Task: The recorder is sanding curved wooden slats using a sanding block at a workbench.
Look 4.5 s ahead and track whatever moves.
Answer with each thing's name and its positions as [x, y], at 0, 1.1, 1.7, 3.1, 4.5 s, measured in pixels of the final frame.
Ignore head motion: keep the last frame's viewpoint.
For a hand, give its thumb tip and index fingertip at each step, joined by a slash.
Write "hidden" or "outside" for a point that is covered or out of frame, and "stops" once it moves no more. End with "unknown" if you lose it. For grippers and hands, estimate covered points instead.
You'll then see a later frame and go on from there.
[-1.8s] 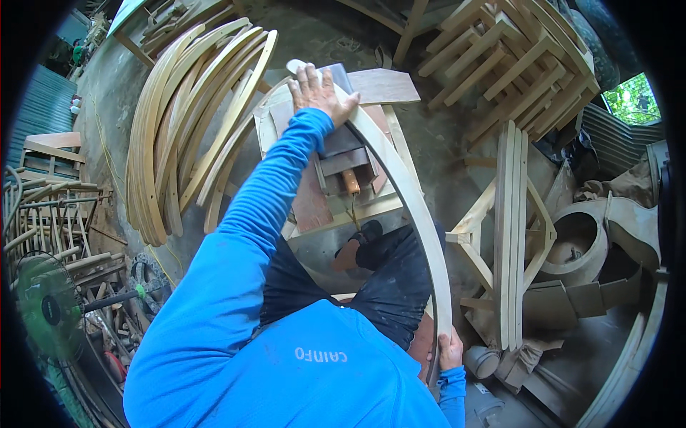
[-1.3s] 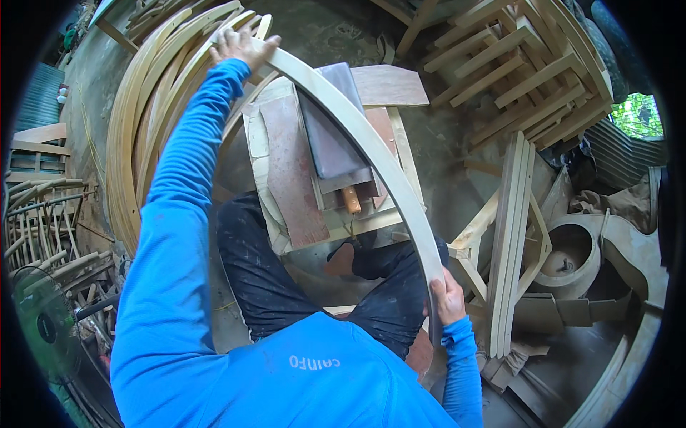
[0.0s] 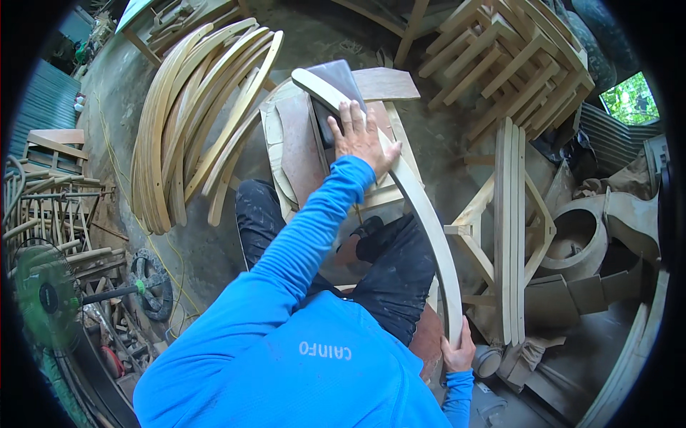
curved wooden slat: [418, 203] [310, 71] [340, 101] [308, 47] [361, 117]
left hand: [396, 144]/[366, 108] [273, 36]/[263, 28] [331, 80]/[315, 55] [309, 32]/[293, 18] [375, 113]/[353, 84]
right hand: [443, 338]/[466, 316] [358, 139]/[360, 109] [389, 204]/[398, 170] [332, 95]/[333, 73] [401, 231]/[412, 201]

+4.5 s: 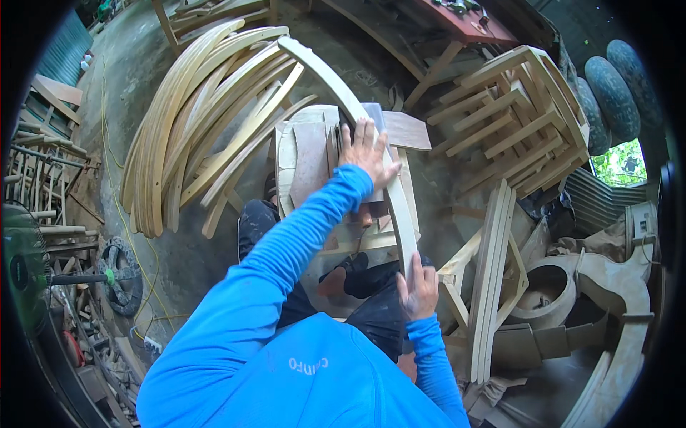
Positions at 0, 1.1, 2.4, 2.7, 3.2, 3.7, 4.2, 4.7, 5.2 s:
curved wooden slat: [384, 166] [388, 184] [385, 292] [375, 298] [371, 236] [371, 255] [375, 282] [364, 216] [366, 237]
left hand: [396, 164]/[381, 129] [402, 201]/[387, 161] [385, 175]/[363, 132] [364, 174]/[357, 143] [350, 107]/[346, 83] [351, 109]/[348, 85] [364, 163]/[357, 132] [353, 88]/[346, 67] [358, 166]/[352, 132]
right hand: [400, 278]/[416, 253] [411, 309]/[432, 282] [402, 382]/[420, 374] [405, 385]/[421, 372] [412, 342]/[424, 316] [405, 347]/[418, 323] [407, 384]/[418, 364] [399, 330]/[405, 303] [390, 329]/[400, 302]

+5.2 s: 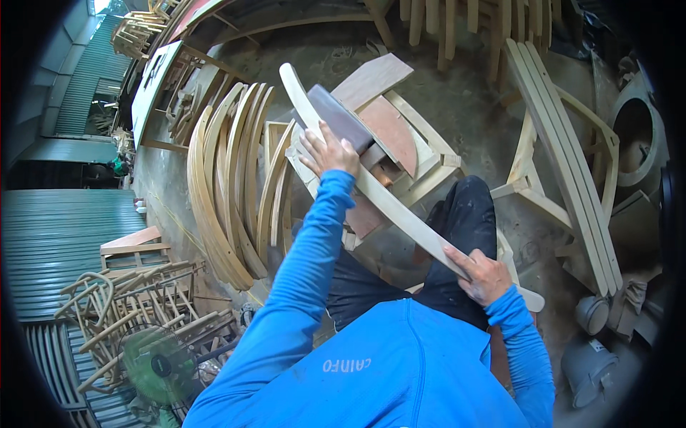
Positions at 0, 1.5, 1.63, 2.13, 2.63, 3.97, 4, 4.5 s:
curved wooden slat: [382, 199] [380, 187] [384, 187] [332, 129] [305, 88] [408, 218] [407, 218] [407, 191]
left hand: [344, 143]/[317, 123] [356, 144]/[329, 125] [361, 142]/[333, 122] [312, 87]/[291, 75] [290, 53]/[283, 51] [398, 191]/[356, 161] [394, 189]/[349, 160] [362, 141]/[321, 112]
right hand: [462, 277]/[448, 246] [470, 275]/[461, 248] [469, 279]/[463, 256] [401, 207]/[379, 186] [346, 145]/[325, 128] [507, 306]/[506, 288] [510, 306]/[511, 291] [500, 311]/[501, 292]

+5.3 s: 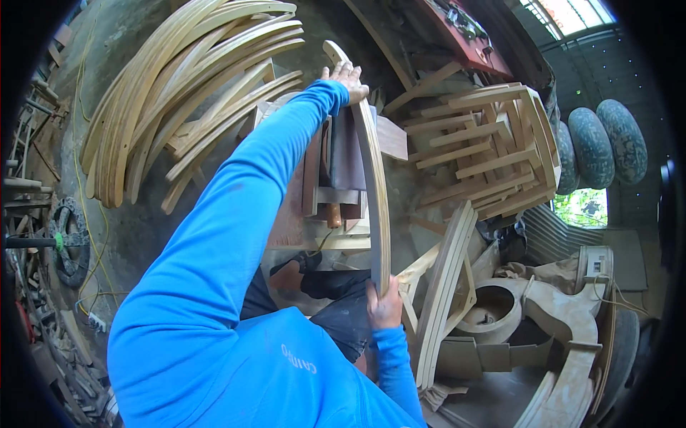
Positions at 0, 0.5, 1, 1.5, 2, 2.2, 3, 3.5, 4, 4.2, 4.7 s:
curved wooden slat: [374, 166] [370, 159] [389, 271] [388, 213] [375, 155] [369, 136] [364, 139] [369, 172] [359, 88] [357, 73] [359, 66]
left hand: [367, 89]/[357, 68] [369, 103]/[361, 75] [394, 188]/[385, 141] [373, 112]/[364, 87] [342, 78]/[345, 76] [336, 63]/[342, 62] [367, 100]/[366, 79] [374, 124]/[369, 96] [368, 79]/[360, 59] [371, 77]/[363, 53] [370, 71]/[361, 51]
right hand: [369, 282]/[383, 276] [364, 259]/[379, 256] [364, 389]/[375, 386] [377, 352]/[393, 344] [386, 286]/[405, 263] [379, 247]/[395, 222] [350, 257]/[368, 238] [364, 300]/[381, 283] [363, 143]/[376, 129] [361, 115]/[372, 107] [358, 85]/[368, 85]

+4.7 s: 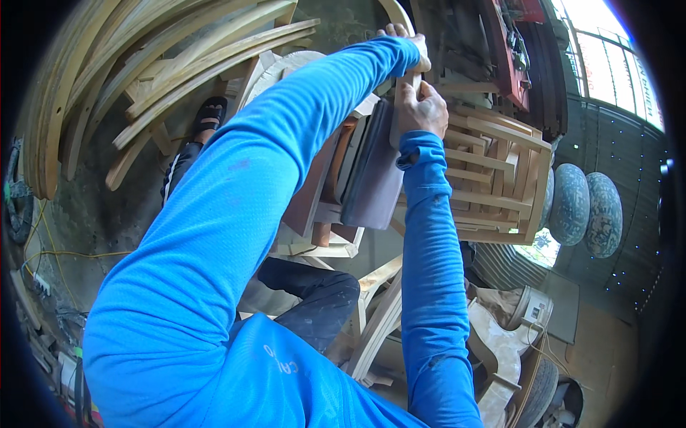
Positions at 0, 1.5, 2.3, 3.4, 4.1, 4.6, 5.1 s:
curved wooden slat: [412, 56] [383, 156] [327, 218] [225, 280] [243, 216] [200, 271] [170, 293]
left hand: [418, 64]/[415, 35] [413, 103]/[442, 61] [354, 176]/[385, 132] [273, 341]/[271, 300] [291, 328]/[286, 300] [238, 314]/[234, 290] [224, 346]/[210, 314]
right hand: [407, 83]/[415, 85] [320, 250]/[351, 242] [272, 302]/[287, 302] [285, 299]/[291, 295] [271, 300]/[280, 294] [265, 300]/[271, 296] [256, 295]/[264, 287]

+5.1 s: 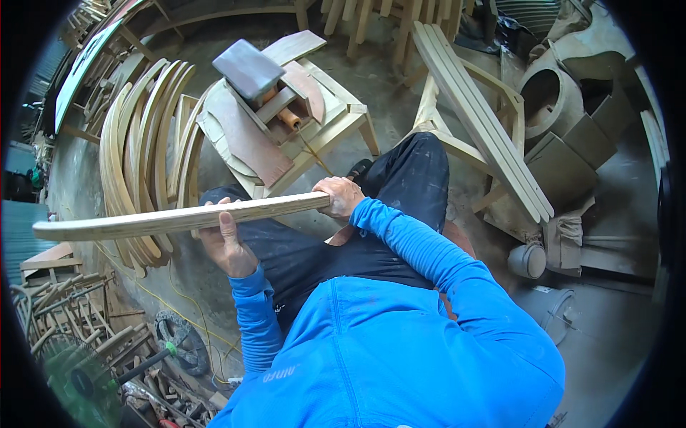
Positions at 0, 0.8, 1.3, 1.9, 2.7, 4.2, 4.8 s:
curved wooden slat: [198, 217] [282, 112] [272, 97] [244, 71] [264, 79] [285, 92] [231, 49]
left hand: [223, 214]/[211, 203] [278, 90]/[230, 76] [256, 72]/[228, 61] [227, 45]/[205, 38] [253, 59]/[221, 45] [292, 80]/[260, 71] [220, 29]/[197, 28]
right hand: [318, 206]/[316, 194] [337, 184]/[341, 167] [342, 182]/[335, 150] [286, 124]/[290, 99] [314, 149]/[318, 129] [361, 195]/[366, 180] [265, 90]/[273, 73]

